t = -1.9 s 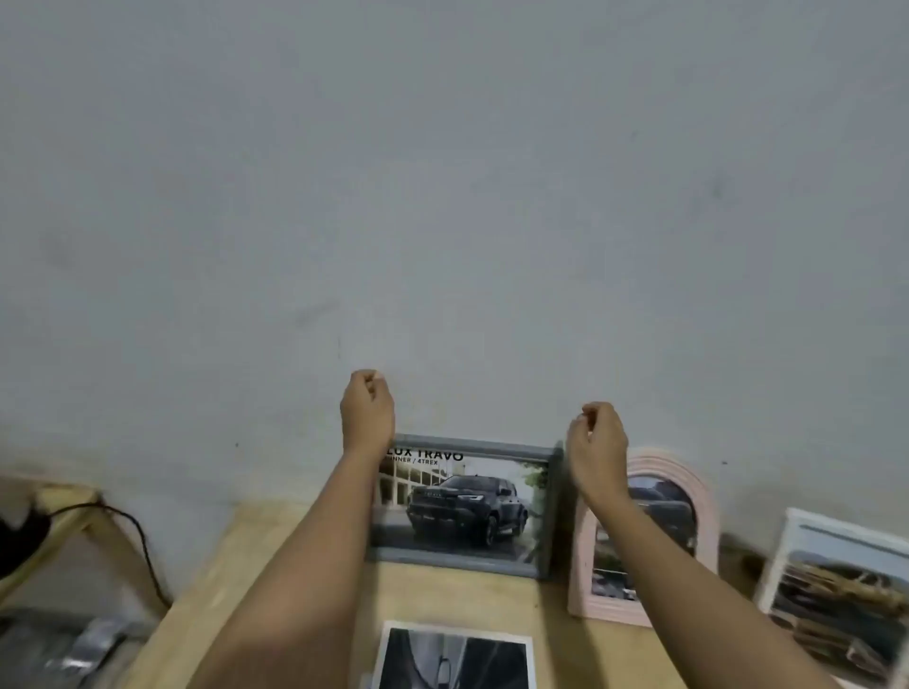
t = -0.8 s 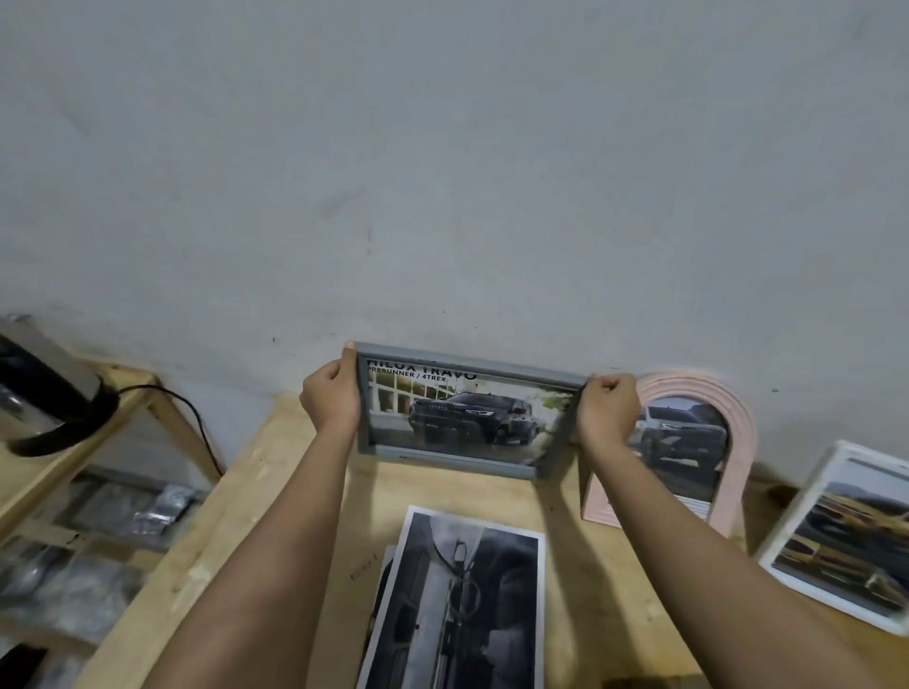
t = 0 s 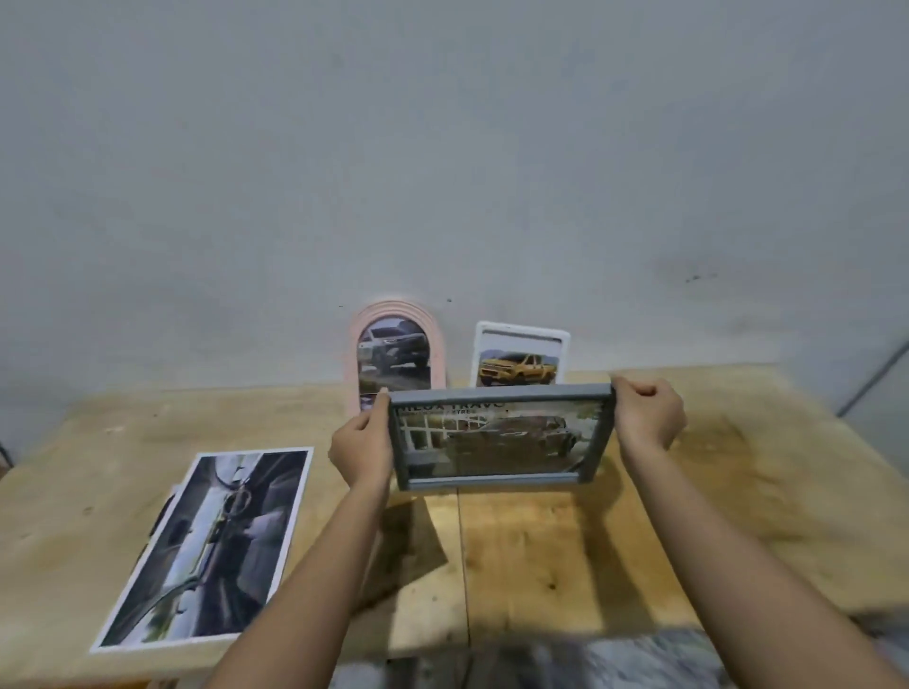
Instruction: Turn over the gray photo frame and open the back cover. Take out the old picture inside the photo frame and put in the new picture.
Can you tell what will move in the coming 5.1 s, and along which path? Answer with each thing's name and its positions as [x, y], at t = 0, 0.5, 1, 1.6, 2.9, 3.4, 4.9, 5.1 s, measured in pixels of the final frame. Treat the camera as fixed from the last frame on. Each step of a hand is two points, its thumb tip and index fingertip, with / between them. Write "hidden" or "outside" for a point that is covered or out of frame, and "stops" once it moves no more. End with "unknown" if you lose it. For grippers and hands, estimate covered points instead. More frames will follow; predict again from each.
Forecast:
gray photo frame: [500, 438] [590, 481] [575, 523] [568, 525] [576, 532] stops
stained brown backing board: hidden hidden [570, 517] [564, 523] [577, 507] [660, 518] [736, 487] [736, 487]
Hilux Travo truck picture: [500, 438] [594, 500] [680, 558] hidden [542, 578] [542, 578] [573, 523] [574, 523]
left hand: [381, 392]/[395, 420] [466, 472]/[460, 469] [497, 577]/[475, 555] [539, 587]/[473, 533] [546, 584]/[479, 531] [535, 591]/[468, 537] stops
right hand: [622, 376]/[622, 389] [722, 469]/[725, 485] [700, 569]/[702, 563] [631, 548]/[653, 559] [629, 533]/[647, 521] [738, 558]/[752, 556] [632, 557]/[658, 534] [634, 550]/[664, 541]

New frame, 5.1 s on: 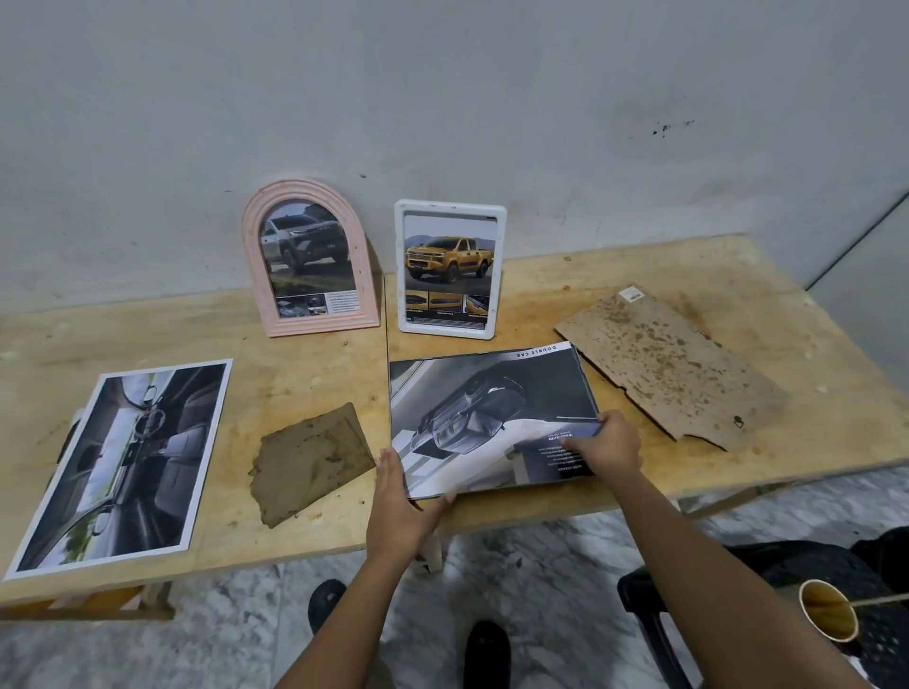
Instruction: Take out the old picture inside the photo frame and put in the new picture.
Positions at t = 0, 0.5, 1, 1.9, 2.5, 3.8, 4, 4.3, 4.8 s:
Hilux Travo truck picture: [494, 419] [512, 407] [523, 406] [495, 382] [248, 419] outside outside stops
white-bordered car interior picture: [128, 463] [128, 463] [128, 463] [128, 463] [128, 463] [128, 463] [128, 463] [128, 463] [146, 470]
left hand: [452, 487]/[387, 441] [450, 484]/[384, 440] [446, 489]/[385, 444] [416, 486]/[400, 456] [127, 436]/[158, 432] outside outside outside outside
right hand: [560, 438]/[593, 426] [603, 401]/[598, 400] [620, 412]/[617, 414] [608, 401]/[608, 405] [356, 330]/[360, 327] outside outside [0, 476]/[15, 450] [132, 455]/[215, 434]

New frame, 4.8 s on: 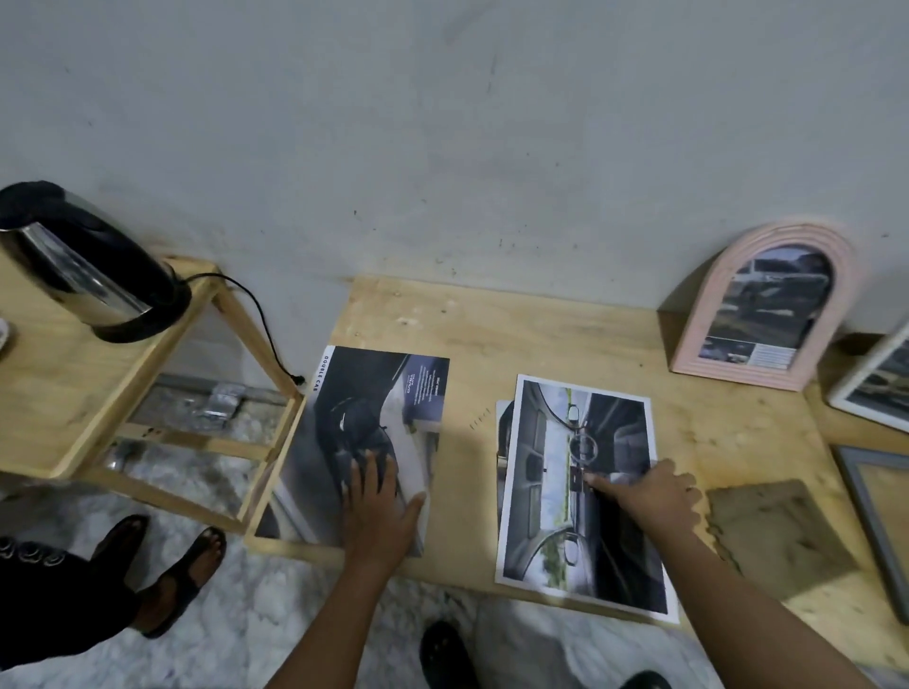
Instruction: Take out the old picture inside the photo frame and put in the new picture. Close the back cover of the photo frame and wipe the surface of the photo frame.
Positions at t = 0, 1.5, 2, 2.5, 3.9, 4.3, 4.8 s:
Hilux Travo truck picture: [362, 446] [351, 393] stops
white-bordered car interior picture: [585, 490] [888, 412] outside outside outside outside outside
left hand: [421, 489]/[386, 459] [760, 482]/[810, 528] outside outside outside outside outside
right hand: [586, 475]/[660, 475] outside outside outside outside outside outside

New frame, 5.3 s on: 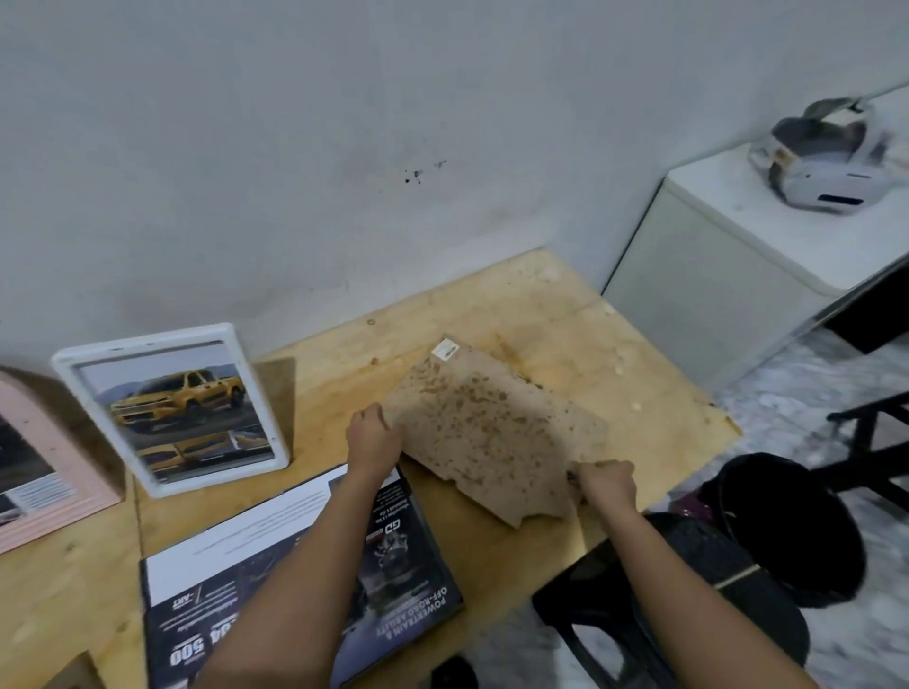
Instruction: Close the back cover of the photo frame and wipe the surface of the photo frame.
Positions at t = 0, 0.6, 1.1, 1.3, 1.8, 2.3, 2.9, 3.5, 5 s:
stained brown backing board: [493, 432] [471, 433] [391, 521] [392, 532] [339, 572] [334, 570] [337, 566] stops
left hand: [396, 421]/[378, 406] [349, 443]/[351, 436] [223, 657]/[238, 642] [230, 679]/[245, 673] outside outside outside outside outside/[205, 636]
right hand: [573, 468]/[606, 469] [573, 452]/[577, 453] [468, 497]/[490, 496] [466, 506]/[491, 503] [405, 528]/[420, 510] [400, 538]/[423, 497] [385, 561]/[426, 495] [377, 591]/[434, 507] [343, 669]/[371, 544]

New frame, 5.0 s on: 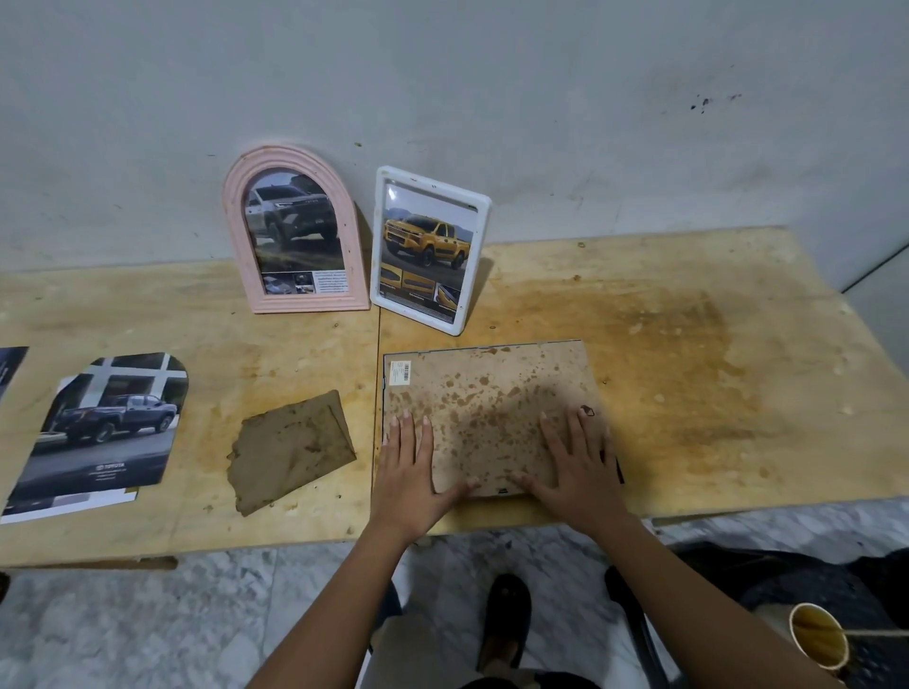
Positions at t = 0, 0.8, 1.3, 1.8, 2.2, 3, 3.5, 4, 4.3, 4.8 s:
white-bordered car interior picture: [474, 351] [474, 351] [474, 351] [474, 351] [474, 351] [474, 351] [474, 351] [474, 351] [602, 466] [601, 468]
left hand: [476, 475]/[421, 410] [479, 478]/[424, 412] [480, 478]/[426, 412] [475, 479]/[438, 398] [471, 477]/[454, 380] [474, 474]/[454, 381] [476, 473]/[456, 380] [431, 421]/[390, 392] [429, 431]/[387, 394] [433, 436]/[391, 398]
right hand: [519, 471]/[549, 407] [524, 476]/[539, 405] [543, 476]/[547, 405] [548, 467]/[548, 403] [546, 467]/[532, 371] [540, 466]/[538, 375] [536, 466]/[535, 379] [605, 399]/[604, 400] [598, 404]/[600, 405] [595, 396]/[600, 410]

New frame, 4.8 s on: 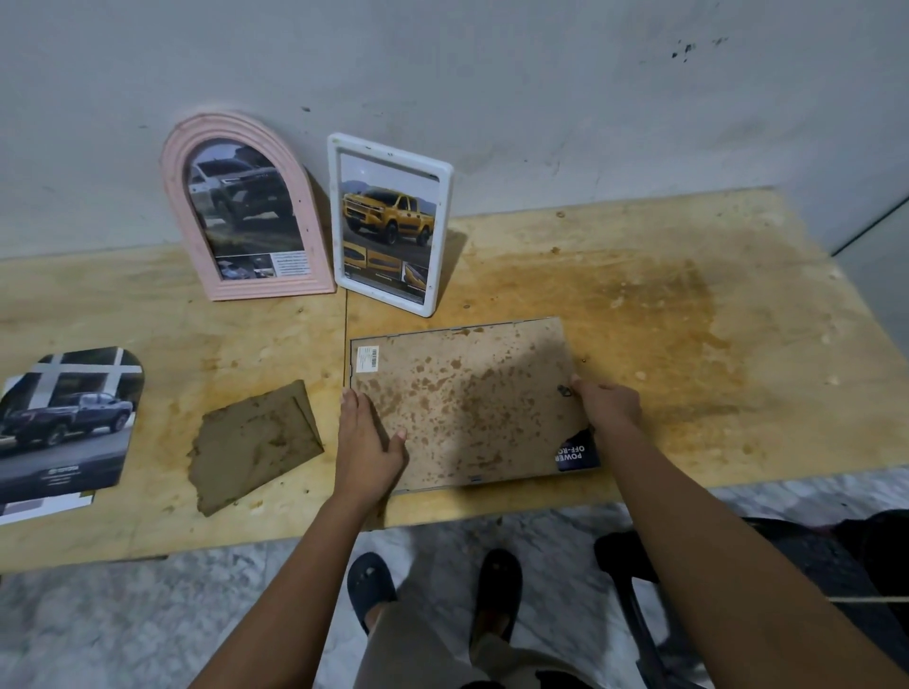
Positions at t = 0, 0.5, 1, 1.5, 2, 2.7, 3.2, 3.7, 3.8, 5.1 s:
gray photo frame: [466, 405] [465, 405] [461, 406] [461, 406] [461, 406] [461, 406] [463, 409] [430, 377] [409, 360] [429, 430]
stained brown backing board: [466, 403] [465, 403] [466, 406] [460, 407] [459, 408] [461, 405] [464, 409] [431, 377] [411, 361] hidden
white-bordered car interior picture: [575, 453] [574, 454] [572, 455] [572, 455] hidden hidden [567, 461] [524, 442] [501, 418] [438, 428]
left hand: [402, 425]/[357, 387] [400, 429]/[360, 389] [473, 424]/[456, 346] [488, 436]/[474, 352] [487, 431]/[468, 354] [469, 429]/[445, 374] [375, 420]/[366, 386] [297, 370]/[287, 349] [256, 356]/[259, 339] [259, 449]/[256, 430]
right hand: [572, 376]/[577, 390] [564, 377]/[585, 399] [511, 400]/[542, 335] [507, 405]/[535, 335] [507, 399]/[542, 352] [512, 415]/[540, 372] [551, 398]/[572, 369] [562, 346]/[558, 355] [563, 335]/[548, 350] [550, 460]/[551, 445]

